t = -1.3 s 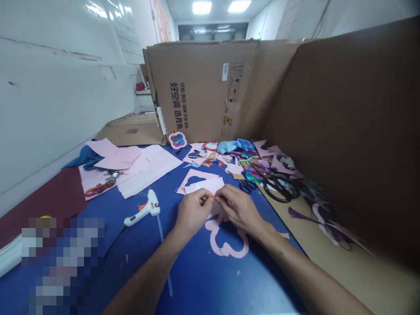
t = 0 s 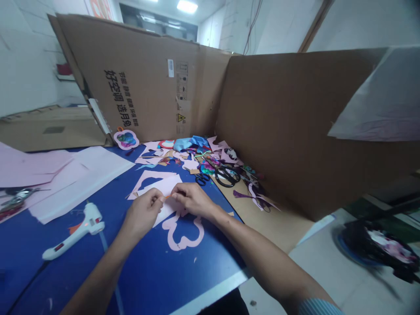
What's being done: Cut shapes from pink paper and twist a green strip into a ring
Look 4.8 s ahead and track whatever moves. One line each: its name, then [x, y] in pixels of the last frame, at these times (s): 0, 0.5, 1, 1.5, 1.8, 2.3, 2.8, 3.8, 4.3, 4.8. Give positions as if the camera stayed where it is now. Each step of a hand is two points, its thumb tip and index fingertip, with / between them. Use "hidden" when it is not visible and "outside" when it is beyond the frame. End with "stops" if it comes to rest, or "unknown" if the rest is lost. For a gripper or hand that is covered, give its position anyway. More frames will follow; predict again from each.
left hand: [164, 197]/[163, 203] [161, 198]/[161, 204] [163, 197]/[162, 202] [167, 199]/[162, 205] [163, 200]/[161, 203] [160, 194]/[159, 199] [163, 195]/[162, 197] [165, 198]/[162, 200] [165, 196]/[163, 198] [160, 196]/[156, 197]
right hand: [173, 196]/[173, 200] [177, 188]/[175, 188] [168, 201]/[166, 197] [169, 201]/[166, 204] [170, 199]/[168, 200] [171, 199]/[171, 198] [171, 196]/[174, 200] [165, 201]/[171, 207] stops

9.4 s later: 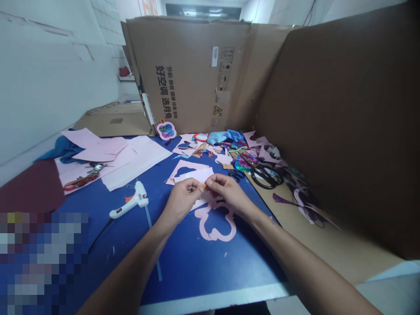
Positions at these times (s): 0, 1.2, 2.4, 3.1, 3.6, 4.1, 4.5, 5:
left hand: [203, 191]/[202, 192] [202, 190]/[201, 193] [205, 190]/[202, 192] [203, 190]/[202, 191] [207, 190]/[202, 193] [204, 187]/[201, 189] [203, 187]/[201, 188] [199, 184]/[196, 185]

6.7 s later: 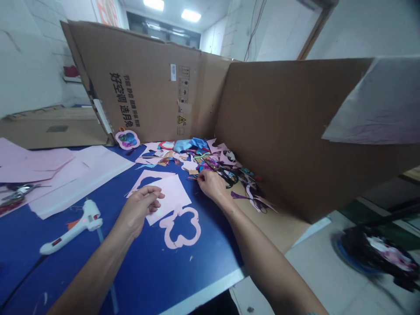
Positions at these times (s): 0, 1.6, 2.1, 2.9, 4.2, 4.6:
pink paper scrap: [221, 149] [224, 139] [231, 128] hidden [212, 149] [212, 149]
right hand: [202, 179]/[199, 180] [225, 138]/[225, 140] [235, 128]/[235, 127] unknown

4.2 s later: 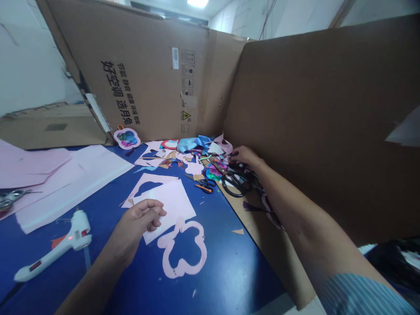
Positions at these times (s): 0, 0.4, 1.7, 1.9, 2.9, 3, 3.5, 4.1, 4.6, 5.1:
pink paper shape with green loop: hidden hidden [246, 136] [233, 140] [229, 147] [225, 150] [186, 190] [173, 212] [165, 203] [187, 186]
left hand: [164, 207]/[161, 208] [164, 207]/[162, 208] [160, 208]/[158, 207] [159, 207]/[158, 206] [158, 208]/[158, 207] [158, 208]/[158, 207] [166, 213]/[165, 208] [172, 215]/[170, 210] [160, 208]/[156, 209] [154, 204]/[153, 202]
right hand: [230, 161]/[232, 158] [230, 161]/[231, 159] [263, 119]/[261, 116] [249, 118]/[252, 117] [240, 133]/[241, 134] [239, 134]/[240, 134] [184, 184]/[191, 182] [165, 207]/[171, 202] [175, 210]/[170, 183] [192, 187]/[191, 176]

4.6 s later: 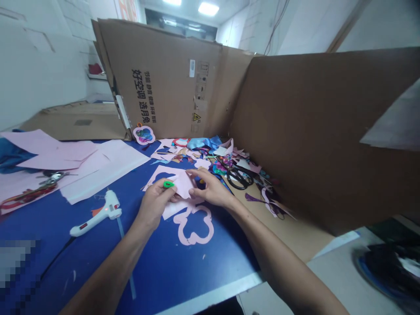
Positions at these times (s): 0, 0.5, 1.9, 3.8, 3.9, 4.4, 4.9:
pink paper shape with green loop: [182, 185] [199, 174] [242, 159] hidden hidden hidden hidden
right hand: [189, 192]/[185, 170] [204, 173]/[202, 166] [225, 171]/[229, 164] unknown

